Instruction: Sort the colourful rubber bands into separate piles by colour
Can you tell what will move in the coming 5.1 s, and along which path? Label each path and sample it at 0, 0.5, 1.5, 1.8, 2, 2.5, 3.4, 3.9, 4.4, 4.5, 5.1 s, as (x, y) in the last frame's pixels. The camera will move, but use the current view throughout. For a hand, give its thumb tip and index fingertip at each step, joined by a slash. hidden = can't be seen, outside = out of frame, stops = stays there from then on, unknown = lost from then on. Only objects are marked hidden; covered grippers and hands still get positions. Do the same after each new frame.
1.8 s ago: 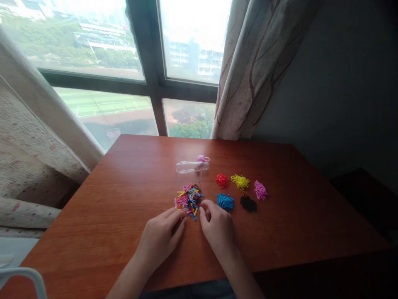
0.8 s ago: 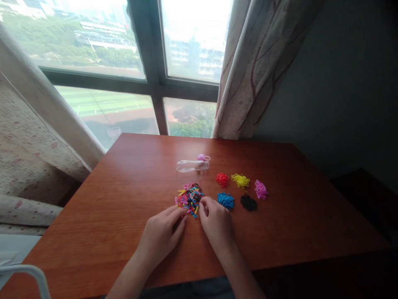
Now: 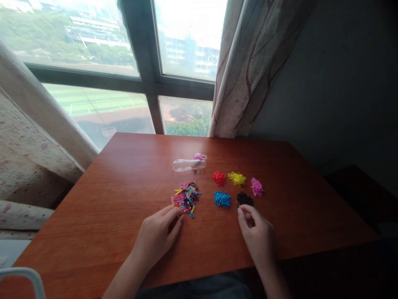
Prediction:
black rubber band: (239, 205) (250, 204) hidden hidden hidden hidden hidden hidden hidden hidden hidden
blue rubber band: (192, 216) (192, 216) (192, 216) (192, 216) (192, 216) (199, 209) hidden hidden hidden hidden hidden
left hand: (181, 218)/(184, 217) (181, 218)/(183, 217) (184, 219)/(188, 218) (185, 217)/(188, 214) (187, 215)/(190, 215) (194, 210)/(196, 212) (202, 202)/(204, 205) (182, 220)/(186, 221) stops
right hand: (241, 211)/(239, 211) (255, 204)/(254, 205) (208, 218)/(203, 221) (208, 218)/(203, 222) (208, 218)/(204, 222) (208, 219)/(203, 222) (209, 219)/(204, 223) (199, 218)/(199, 218) (199, 215)/(197, 217) stops

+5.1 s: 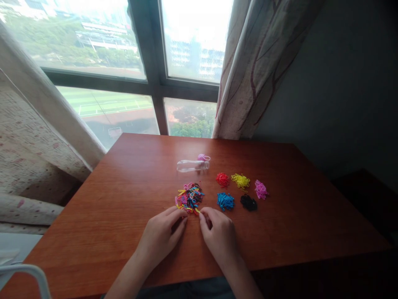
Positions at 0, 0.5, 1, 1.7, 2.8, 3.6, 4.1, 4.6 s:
yellow rubber band: (198, 211) (240, 187) (246, 181) hidden hidden hidden hidden hidden
red rubber band: hidden hidden hidden hidden hidden (188, 209) (188, 212) (220, 177)
left hand: (184, 220)/(190, 220) (184, 219)/(189, 221) (184, 219)/(188, 221) (183, 218)/(188, 212) (184, 220)/(189, 218) (185, 216)/(189, 209) (183, 218)/(186, 217) (217, 181)/(218, 181)
right hand: (205, 214)/(200, 217) (244, 192)/(242, 192) (250, 182)/(248, 183) (208, 216)/(203, 218) stops

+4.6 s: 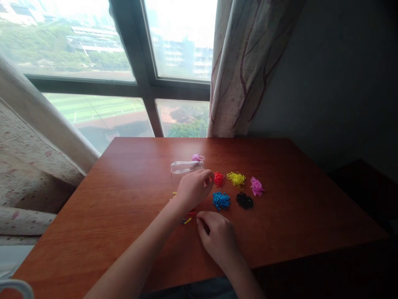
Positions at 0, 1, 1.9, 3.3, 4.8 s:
yellow rubber band: (188, 221) (188, 221) (184, 223) (237, 183) hidden
blue rubber band: (183, 222) (183, 222) (183, 222) (183, 222) (217, 197)
left hand: (211, 181)/(212, 181) (182, 211)/(185, 211) (176, 224)/(181, 219) (177, 224)/(182, 221) (211, 203)/(214, 205)
right hand: (202, 220)/(196, 221) (201, 221)/(196, 223) (195, 222)/(189, 220) (241, 185)/(240, 185) (200, 228)/(195, 232)

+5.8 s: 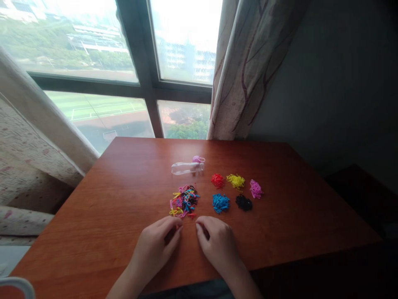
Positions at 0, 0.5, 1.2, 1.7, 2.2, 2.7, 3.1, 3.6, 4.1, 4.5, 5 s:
red rubber band: (192, 216) (192, 216) (192, 216) (192, 216) (219, 185) (220, 180) hidden hidden hidden hidden hidden
left hand: (179, 228)/(182, 229) (179, 227)/(183, 228) (180, 227)/(183, 228) (180, 227)/(184, 228) (180, 227)/(183, 230) (180, 227)/(183, 230) (180, 227)/(183, 230) (181, 227)/(183, 230) (181, 227)/(183, 229) (187, 226)/(188, 225) (189, 223)/(187, 227)
right hand: (202, 226)/(196, 228) (203, 220)/(198, 222) (203, 221)/(197, 215) (199, 219)/(194, 221) (225, 188)/(221, 189) (224, 182)/(222, 182) (219, 187)/(216, 186) (194, 215)/(192, 214) (196, 219)/(194, 219) (197, 227)/(190, 227) (202, 222)/(194, 222)

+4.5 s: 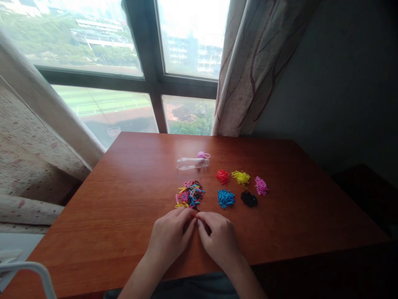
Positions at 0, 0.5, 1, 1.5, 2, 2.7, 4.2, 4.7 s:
black rubber band: (197, 211) (198, 211) (199, 210) (198, 210) (198, 212) (201, 212) (251, 202) hidden
red rubber band: (195, 215) (196, 215) (195, 215) (196, 207) (222, 172) hidden hidden hidden
left hand: (192, 219)/(193, 219) (194, 217)/(192, 220) (191, 220)/(192, 222) (194, 208)/(195, 209) (218, 172)/(218, 173) (194, 216)/(199, 215) (189, 222)/(193, 223) (181, 213)/(183, 211)
right hand: (202, 221)/(195, 220) (207, 216)/(199, 216) (208, 215)/(202, 214) (205, 214)/(201, 217) (205, 217)/(201, 219) (207, 217)/(204, 220) (254, 207)/(253, 208) (205, 216)/(200, 220)

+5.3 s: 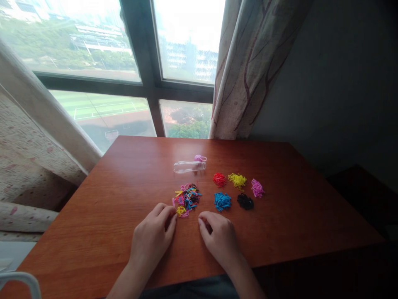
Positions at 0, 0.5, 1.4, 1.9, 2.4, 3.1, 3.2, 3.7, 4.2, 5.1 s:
pink rubber band: (186, 215) (186, 215) (191, 221) (256, 195) (265, 190) hidden hidden hidden hidden hidden
small bunch of yellow rubber bands: (180, 211) (184, 213) (183, 213) (183, 214) (183, 213) (184, 213) (184, 213) (184, 214) (188, 212) (235, 176)
left hand: (174, 215)/(176, 215) (179, 218)/(180, 218) (177, 217)/(179, 216) (176, 217)/(177, 218) (176, 217)/(178, 218) (176, 217)/(178, 218) (177, 217)/(179, 218) (177, 218)/(180, 219) (183, 214)/(186, 215) (232, 176)/(232, 176)
right hand: (204, 220)/(200, 224) (204, 221)/(200, 224) (197, 222)/(193, 225) (258, 196)/(259, 196) (269, 190)/(270, 191) (260, 196)/(261, 197) (251, 201)/(251, 201) (209, 221)/(204, 221) (204, 222)/(199, 225) (203, 222)/(198, 224)

